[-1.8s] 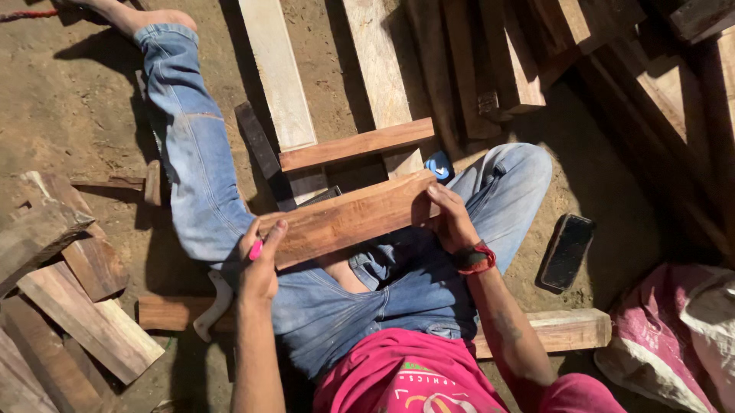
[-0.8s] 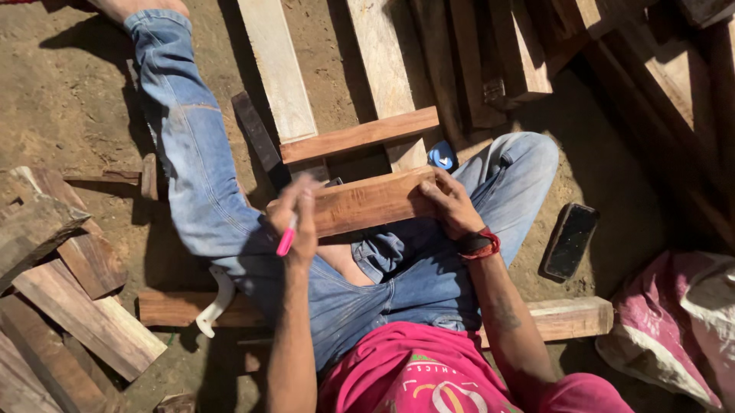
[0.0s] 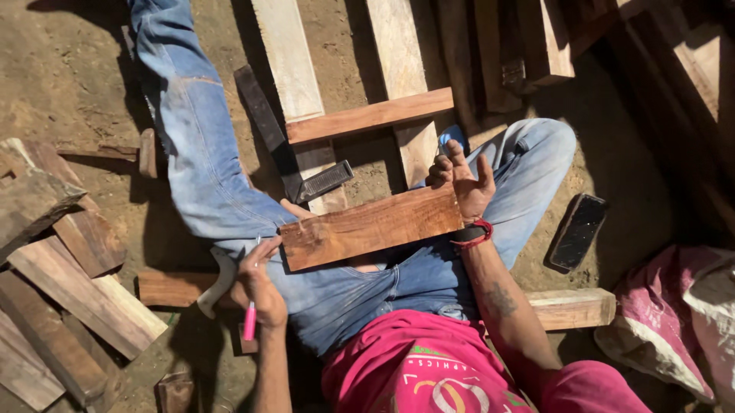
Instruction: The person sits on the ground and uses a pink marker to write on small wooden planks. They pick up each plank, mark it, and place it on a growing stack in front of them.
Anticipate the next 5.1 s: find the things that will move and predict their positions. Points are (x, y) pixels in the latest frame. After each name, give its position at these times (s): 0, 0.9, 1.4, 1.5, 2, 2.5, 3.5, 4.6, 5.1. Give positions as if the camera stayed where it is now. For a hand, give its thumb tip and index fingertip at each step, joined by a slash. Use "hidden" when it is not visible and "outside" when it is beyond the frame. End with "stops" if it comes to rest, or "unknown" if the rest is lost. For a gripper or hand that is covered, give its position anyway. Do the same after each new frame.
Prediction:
pink-capped marker pen: (252, 307) (277, 244) (336, 232) (322, 212) (387, 229) (346, 236) (348, 168) (331, 237) (257, 245)
reddish-brown wooden plank: (371, 227) (357, 188) (355, 191) (359, 190) (345, 188) (346, 189) (358, 193) (367, 203) (253, 139)
left hand: (256, 270)/(263, 245) (293, 199)/(296, 177) (368, 214)/(354, 184) (355, 201)/(335, 172) (407, 199)/(407, 189) (369, 202)/(367, 195) (390, 177)/(386, 175) (358, 231)/(349, 195) (309, 201)/(264, 180)
right hand: (484, 157)/(453, 145) (430, 159)/(422, 169) (449, 158)/(421, 158) (450, 162)/(422, 160) (441, 153)/(418, 161) (441, 155)/(415, 158) (447, 157)/(425, 152) (467, 158)/(443, 171) (359, 235)/(374, 176)

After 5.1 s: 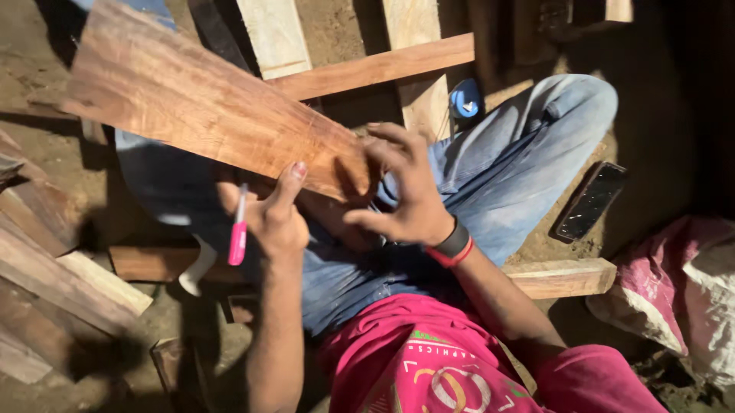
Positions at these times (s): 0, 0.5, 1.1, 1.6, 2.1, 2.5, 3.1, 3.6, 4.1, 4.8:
pink-capped marker pen: (239, 225) (276, 199) (238, 81) (57, 261) (85, 285) (91, 378) (310, 291) (347, 209) (284, 227) (324, 227)
reddish-brown wooden plank: (218, 109) (286, 53) (340, 8) outside stops
dark-grained wooden plank: (67, 285) (67, 285) (67, 285) (67, 285) (67, 285) (74, 299) (376, 164) (368, 160) (369, 159) (367, 152)
left hand: (296, 172)/(241, 146) (280, 140)/(267, 129) (262, 48)/(248, 37) (41, 234)/outside (45, 275)/(28, 275) (101, 325)/(72, 321) (346, 251)/(327, 226) (382, 178)/(380, 172) (322, 192)/(317, 188) (356, 194)/(355, 182)
right hand: (354, 211)/(372, 146) (401, 107)/(362, 42) (435, 6)/outside (538, 8)/outside (541, 8)/outside (494, 61)/(504, 39) (439, 129)/(390, 120) (440, 134)/(380, 121) (436, 131)/(382, 120) (423, 134)/(378, 132)

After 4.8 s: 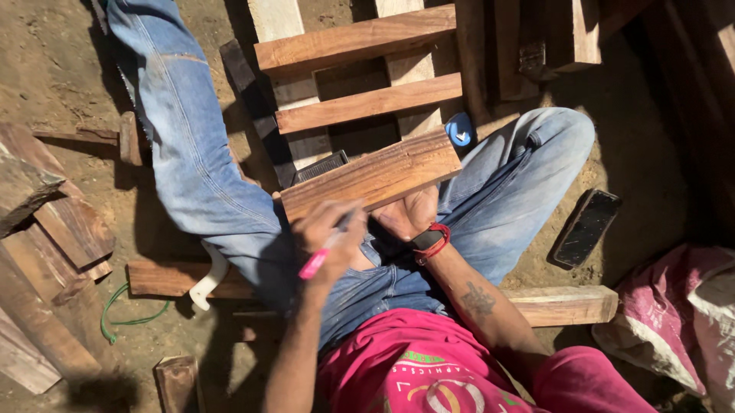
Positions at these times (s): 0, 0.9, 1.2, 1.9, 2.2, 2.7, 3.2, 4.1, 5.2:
pink-capped marker pen: (327, 245) (309, 277) (280, 148) (269, 135) (273, 159) (319, 224) (328, 204) (325, 209) (172, 283)
dark-grained wooden plank: (371, 179) (377, 175) (383, 181) (385, 181) (385, 180) (387, 173) (378, 152) (374, 164) (374, 155)
left hand: (359, 215)/(358, 203) (321, 230)/(317, 222) (300, 143)/(282, 110) (294, 112)/(273, 91) (300, 145)/(281, 119) (347, 216)/(328, 185) (325, 182)/(328, 165) (327, 199)/(329, 172) (189, 257)/(144, 283)
right hand: (424, 163)/(381, 161) (428, 158)/(379, 155) (435, 162)/(389, 160) (440, 165)/(391, 161) (440, 165)/(394, 160) (443, 157)/(391, 153) (440, 152)/(392, 139) (445, 169)/(401, 166) (430, 162)/(412, 163)

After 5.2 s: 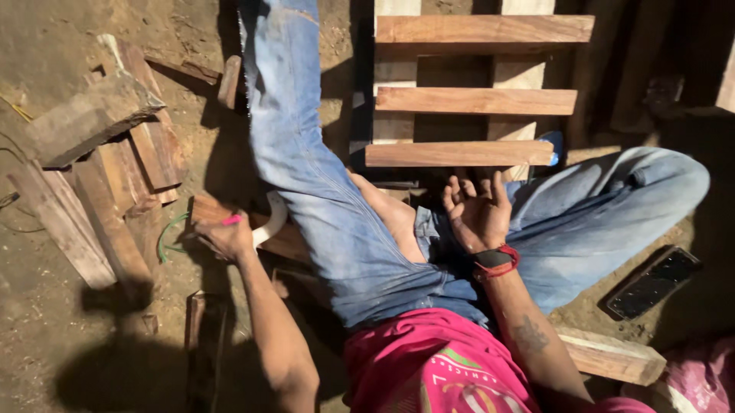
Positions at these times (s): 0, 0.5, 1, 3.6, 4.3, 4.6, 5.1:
pink-capped marker pen: (220, 224) (147, 256) (285, 233) hidden (179, 131) (259, 195) (274, 183)
orange-brown wooden plank: (230, 220) (167, 235) (313, 211) (387, 268) (387, 268) (391, 269) (396, 268)
left hand: (241, 205)/(197, 217) (174, 222)/(106, 238) (319, 237)/(295, 191) unknown
right hand: (498, 173)/(478, 170) (491, 173)/(474, 173) (440, 198)/(428, 192) unknown

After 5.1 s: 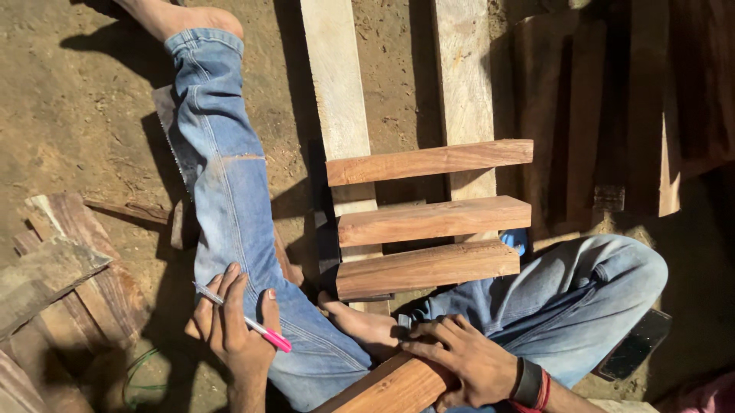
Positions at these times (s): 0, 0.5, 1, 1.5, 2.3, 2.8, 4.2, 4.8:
pink-capped marker pen: (245, 319) (247, 347) (250, 373) (252, 397) (326, 376) (354, 373) (344, 366) (293, 352)
orange-brown wooden plank: (388, 388) (376, 394) (361, 393) (375, 357) (445, 333) (439, 331) (442, 345) (418, 335)
left hand: (267, 286)/(242, 273) (296, 373)/(282, 358) (296, 410)/(286, 384) (301, 382)/(275, 356) (360, 363)/(340, 336) (391, 362)/(370, 333) (374, 369)/(349, 322) (339, 315)/(326, 298)
right hand: (442, 411)/(407, 343) (437, 404)/(413, 348) (441, 359)/(438, 330) (464, 342)/(469, 309) (544, 309)/(560, 270) (525, 302)/(537, 276) (595, 294)/(557, 276) (502, 286)/(506, 251)

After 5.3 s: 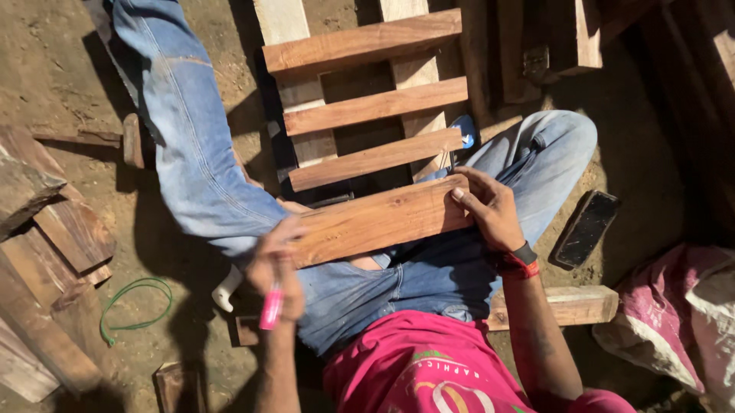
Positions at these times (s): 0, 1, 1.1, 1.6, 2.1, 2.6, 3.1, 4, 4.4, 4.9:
pink-capped marker pen: (273, 298) (297, 301) (264, 309) (320, 248) (247, 290) (258, 228) (260, 127) (282, 158) (276, 176) (270, 190)
reddish-brown wooden plank: (376, 106) (376, 106) (376, 106) (376, 106) (376, 106) (376, 106) (376, 106) (377, 110) (381, 129) (382, 132)
orange-brown wooden plank: (379, 220) (371, 223) (374, 229) (385, 232) (373, 236) (376, 165) (362, 84) (374, 88) stops
left hand: (287, 241)/(293, 213) (323, 254)/(319, 246) (308, 257)/(303, 248) (369, 238)/(367, 234) (285, 253)/(279, 243) (284, 207)/(260, 173) (284, 119)/(258, 79) (309, 140)/(285, 119) (312, 166)/(287, 134) (307, 173)/(286, 145)
right hand: (457, 193)/(456, 170) (457, 205)/(456, 177) (461, 214)/(459, 184) (462, 224)/(457, 191) (459, 220)/(455, 186) (488, 165)/(503, 120) (462, 90)/(476, 45) (459, 102)/(463, 84) (463, 127)/(465, 105) (464, 129)/(468, 106)

